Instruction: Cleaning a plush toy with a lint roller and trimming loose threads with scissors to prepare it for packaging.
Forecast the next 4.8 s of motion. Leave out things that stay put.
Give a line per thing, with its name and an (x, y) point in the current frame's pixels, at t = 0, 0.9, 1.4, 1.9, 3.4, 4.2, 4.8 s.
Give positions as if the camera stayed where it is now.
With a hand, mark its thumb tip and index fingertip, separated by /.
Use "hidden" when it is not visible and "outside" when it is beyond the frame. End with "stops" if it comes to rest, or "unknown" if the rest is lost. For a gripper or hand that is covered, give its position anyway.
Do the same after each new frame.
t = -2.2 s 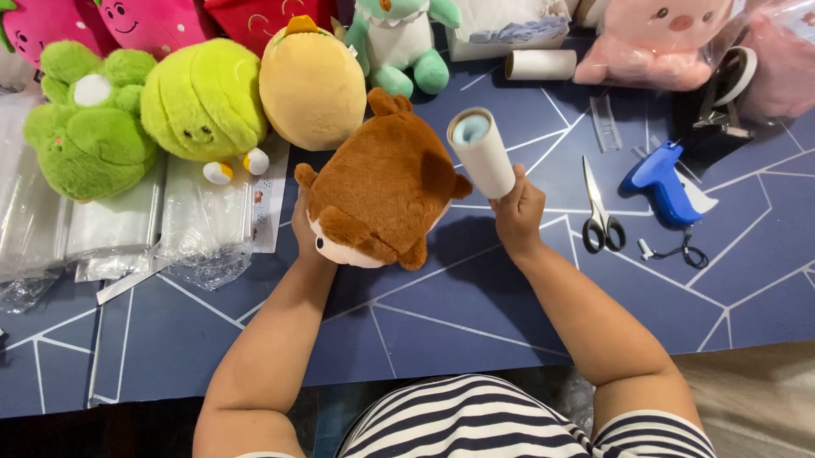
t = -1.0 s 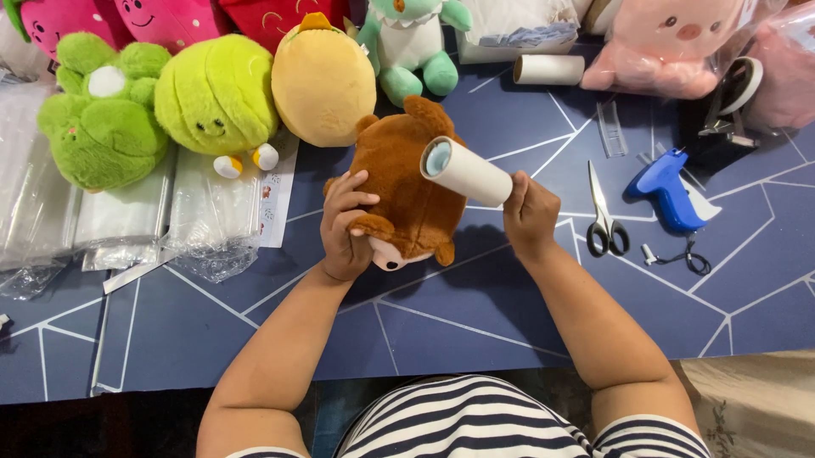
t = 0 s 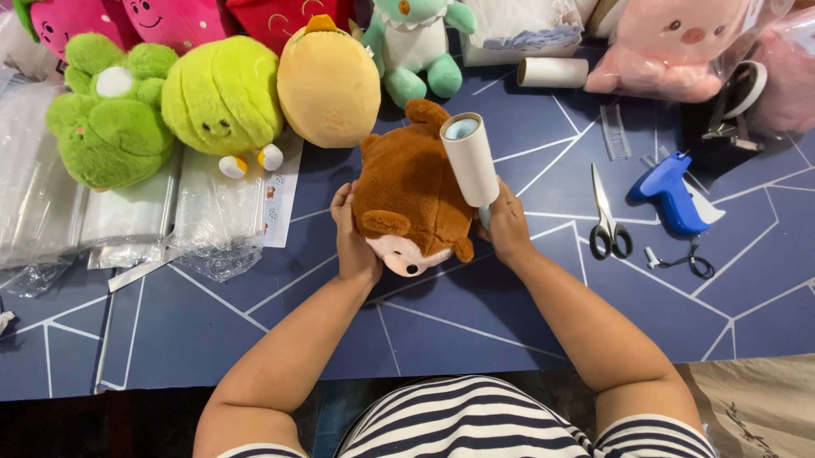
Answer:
brown monkey plush toy: (413, 191) (402, 186) (394, 181) (401, 188) (419, 201) (422, 211) (420, 197)
lint roller with light blue handle: (470, 162) (483, 160) (431, 240) (422, 252) (464, 214) (477, 189) (452, 239)
left hand: (355, 200)/(350, 190) (332, 178)/(359, 168) (321, 191)/(339, 164) (333, 209)/(350, 178) (365, 233)/(366, 181) (371, 235)/(365, 185) (362, 227)/(376, 180)
right hand: (498, 178)/(472, 186) (524, 174)/(502, 208) (483, 211)/(480, 236) (473, 226)/(479, 245) (529, 212)/(517, 220) (545, 197)/(535, 205) (510, 223)/(503, 231)

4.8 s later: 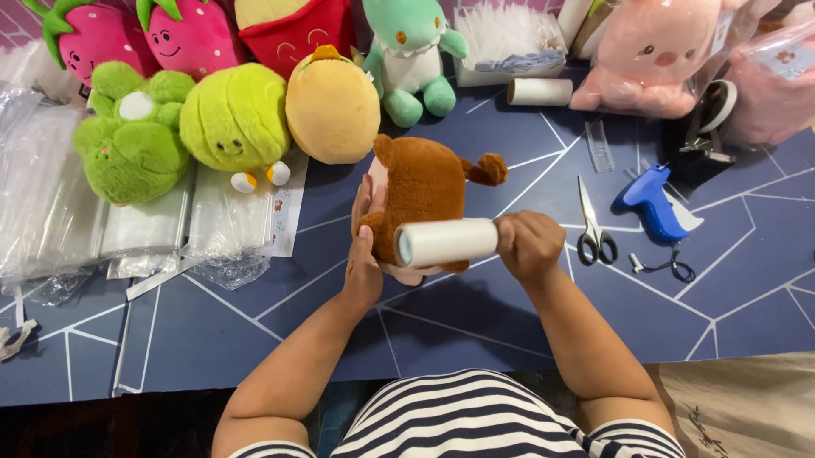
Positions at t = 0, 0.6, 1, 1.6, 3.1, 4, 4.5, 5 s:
brown monkey plush toy: (418, 201) (417, 200) (421, 214) (403, 210) (374, 183) (408, 207) (405, 193) (424, 210)
lint roller with light blue handle: (448, 240) (430, 262) (476, 172) (456, 181) (421, 253) (471, 196) (423, 240) (509, 159)
left hand: (365, 228)/(378, 186) (357, 225)/(373, 184) (359, 225)/(385, 190) (336, 202)/(355, 188) (301, 192)/(323, 170) (380, 246)/(383, 198) (366, 240)/(368, 193) (364, 238)/(384, 201)
right hand: (501, 224)/(496, 232) (480, 235)/(488, 242) (521, 184)/(520, 210) (500, 192)/(496, 220) (468, 231)/(473, 249) (533, 205)/(525, 220) (477, 230)/(483, 240) (554, 177)/(530, 210)

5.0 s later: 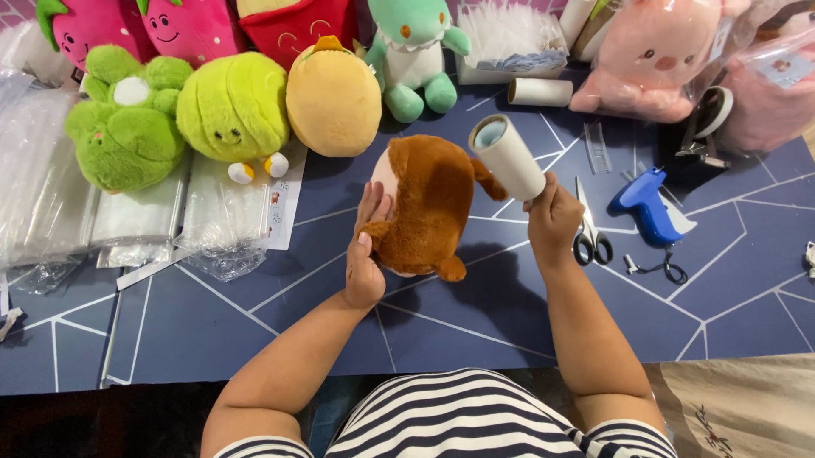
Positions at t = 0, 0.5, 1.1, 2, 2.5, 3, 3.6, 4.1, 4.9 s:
brown monkey plush toy: (423, 206) (434, 220) (444, 222) (404, 205) (409, 206) (399, 188) (423, 199) (415, 185) (392, 192)
lint roller with light blue handle: (508, 158) (490, 175) (500, 167) (459, 188) (468, 189) (416, 251) (477, 159) (429, 211) (440, 213)
left hand: (362, 232)/(383, 196) (362, 225)/(395, 217) (376, 234)/(411, 228) (331, 194)/(357, 179) (337, 202)/(358, 191) (339, 191)/(356, 180) (417, 229)/(370, 172) (360, 191)/(368, 176) (327, 190)/(344, 191)
right hand: (553, 177)/(528, 209) (550, 184)/(543, 219) (559, 179)/(551, 217) (506, 194)/(508, 222) (520, 194)/(512, 221) (460, 222)/(474, 247) (517, 179)/(493, 211) (475, 212)/(481, 235) (489, 212)/(489, 236)

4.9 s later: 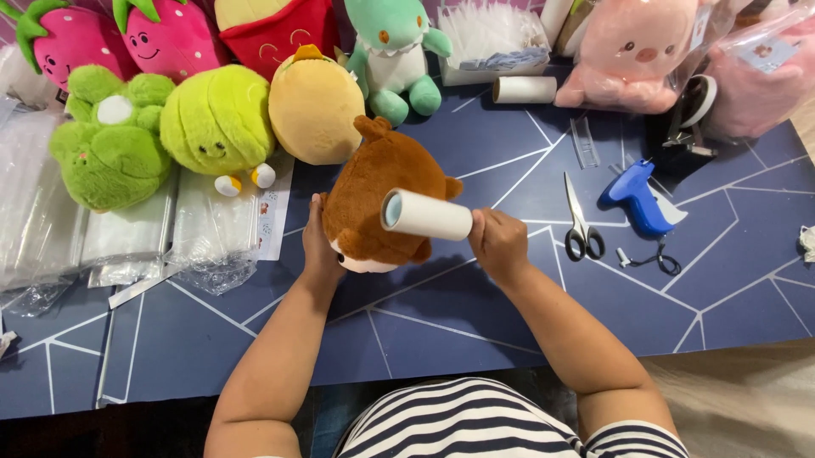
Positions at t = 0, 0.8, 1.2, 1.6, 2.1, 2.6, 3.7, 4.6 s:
brown monkey plush toy: (382, 197) (379, 192) (391, 217) (398, 255) (379, 235) (391, 257) (370, 231) (365, 191)
lint roller with light blue handle: (429, 216) (416, 241) (482, 198) (447, 182) (450, 246) (443, 179) (441, 167) (436, 208)
left hand: (316, 198)/(334, 198) (323, 203)/(346, 202) (315, 203)/(345, 194) (313, 192)/(354, 220) (312, 185)/(342, 223) (315, 194)/(329, 226) (271, 228)/(299, 236) (298, 188)/(331, 188)
right hand: (477, 213)/(479, 237) (462, 224)/(465, 248) (520, 204)/(502, 228) (487, 188)/(478, 224) (491, 213)/(476, 234) (486, 185)/(478, 220) (485, 181)/(471, 214) (487, 201)/(477, 223)

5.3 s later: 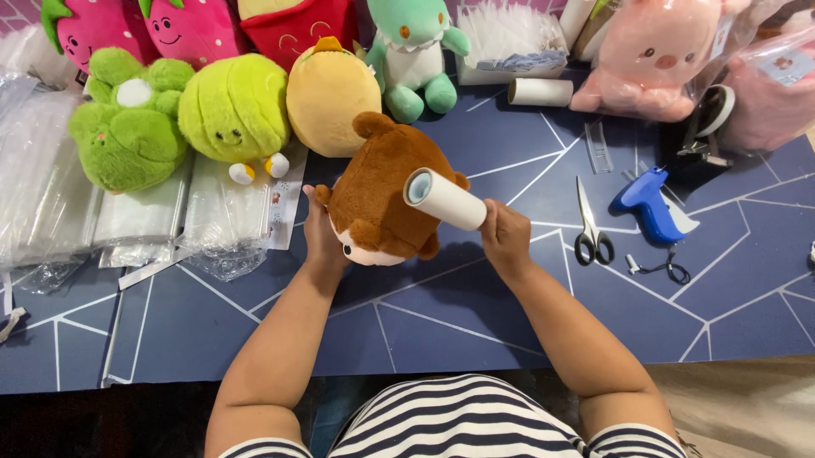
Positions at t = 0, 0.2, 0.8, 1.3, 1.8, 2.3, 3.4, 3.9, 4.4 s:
brown monkey plush toy: (386, 191) (381, 180) (409, 178) (409, 176) (421, 191) (421, 190) stops
lint roller with light blue handle: (447, 200) (421, 243) (477, 161) (455, 200) (492, 161) (460, 243) (485, 188) (469, 234) (458, 239)
left hand: (303, 188)/(341, 184) (295, 179)/(336, 171) (365, 207)/(366, 183) (379, 206)/(382, 192) (405, 238)/(394, 193) (410, 247)/(379, 169) (413, 244)/(383, 171) stops
right hand: (491, 203)/(484, 228) (462, 218)/(473, 242) (508, 180)/(489, 214) (492, 192)/(492, 226) (533, 177)/(519, 210) (502, 206)/(512, 229) (531, 187)/(524, 218) (512, 200)/(519, 226) (503, 204)/(516, 231)

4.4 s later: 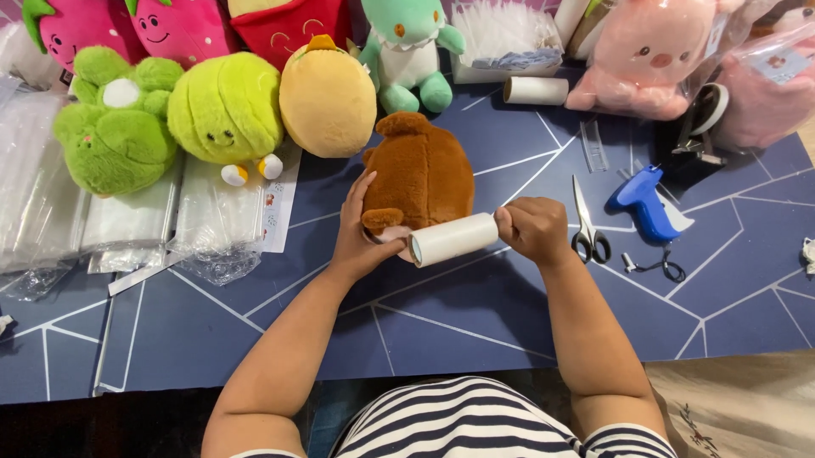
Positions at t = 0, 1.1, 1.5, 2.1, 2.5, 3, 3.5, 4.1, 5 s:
brown monkey plush toy: (419, 184) (419, 185) (421, 182) (418, 188) (416, 193) (419, 226) (410, 248) (402, 277) (399, 280)
lint roller with light blue handle: (455, 239) (493, 166) stops
left hand: (406, 239)/(374, 169) (425, 246)/(429, 231) (427, 248)/(433, 234) (397, 245)/(378, 197) (371, 203)/(358, 180) (475, 336)/(472, 330) (448, 257)/(440, 183) (439, 266)/(406, 215) (433, 291)/(430, 260)
right hand: (500, 203)/(512, 230) (477, 212)/(479, 202) (446, 218)/(452, 214) (481, 210)/(481, 198) (446, 229)/(476, 199) (459, 255)/(470, 172) (447, 259)/(455, 185) (460, 232)/(443, 213) (612, 280)/(615, 278)

